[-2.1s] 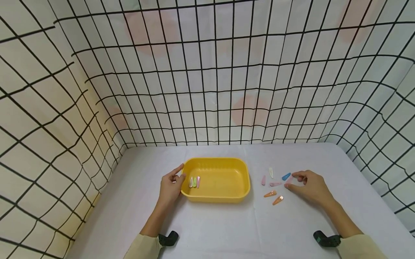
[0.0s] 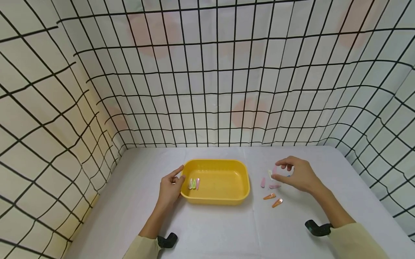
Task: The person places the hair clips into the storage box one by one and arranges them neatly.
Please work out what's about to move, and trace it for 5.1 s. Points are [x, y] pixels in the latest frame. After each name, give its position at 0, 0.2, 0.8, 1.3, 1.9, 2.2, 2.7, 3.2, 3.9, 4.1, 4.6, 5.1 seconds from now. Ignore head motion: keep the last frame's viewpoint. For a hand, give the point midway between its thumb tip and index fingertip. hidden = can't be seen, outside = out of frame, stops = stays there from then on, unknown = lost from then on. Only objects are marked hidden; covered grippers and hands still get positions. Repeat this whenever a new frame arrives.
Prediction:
pink hair clip: [275, 170] [268, 169] [248, 168] [232, 169] [215, 171] [209, 174] [202, 180] [201, 184] stops
right hand: [277, 171] [270, 170] [250, 170] [233, 171] [218, 173] [211, 175] [204, 181] [203, 184] [203, 184] [206, 182] [216, 178] [236, 173]

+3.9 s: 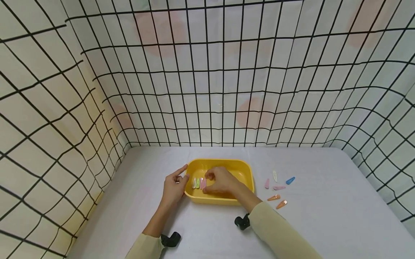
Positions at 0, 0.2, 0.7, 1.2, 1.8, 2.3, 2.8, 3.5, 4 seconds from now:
right hand: [207, 184] [209, 182] [220, 178] [240, 173] [275, 172] [291, 177] [294, 180] stops

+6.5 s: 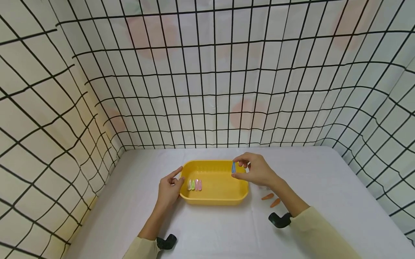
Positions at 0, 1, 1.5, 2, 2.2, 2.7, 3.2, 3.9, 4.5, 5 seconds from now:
blue hair clip: [233, 168] [210, 176] [205, 181] [204, 185] stops
right hand: [236, 170] [213, 177] [207, 182] [206, 186] [206, 186] [206, 186] [210, 181] [232, 173] [259, 169] [275, 172]

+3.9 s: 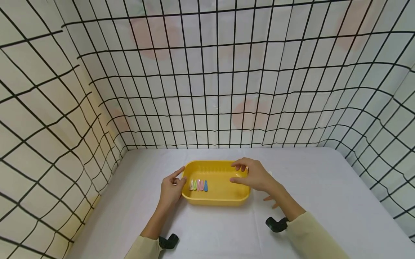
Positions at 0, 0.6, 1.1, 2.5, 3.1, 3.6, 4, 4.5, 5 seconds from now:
white hair clip: [271, 176] [271, 176] [271, 176] [271, 177] [272, 177] [273, 176] [271, 173] [257, 169] [233, 170]
right hand: [234, 173] [261, 170] [277, 173] [272, 177] [274, 177] [275, 176] [273, 174] [259, 170] [235, 172]

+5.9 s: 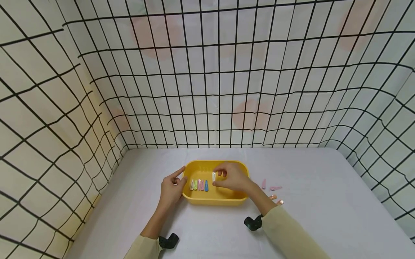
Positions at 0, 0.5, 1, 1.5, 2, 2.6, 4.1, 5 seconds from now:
white hair clip: [214, 177] [212, 182] [211, 185] stops
right hand: [216, 178] [215, 183] [213, 187] [213, 186] [224, 179] [263, 177] [281, 205] [278, 207]

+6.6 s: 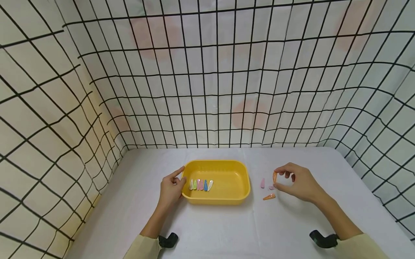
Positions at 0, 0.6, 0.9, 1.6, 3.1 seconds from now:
orange hair clip: [275, 178] [254, 169] [244, 168] [222, 172] [214, 184]
right hand: [276, 179] [257, 170] [246, 169] [225, 173] [217, 186]

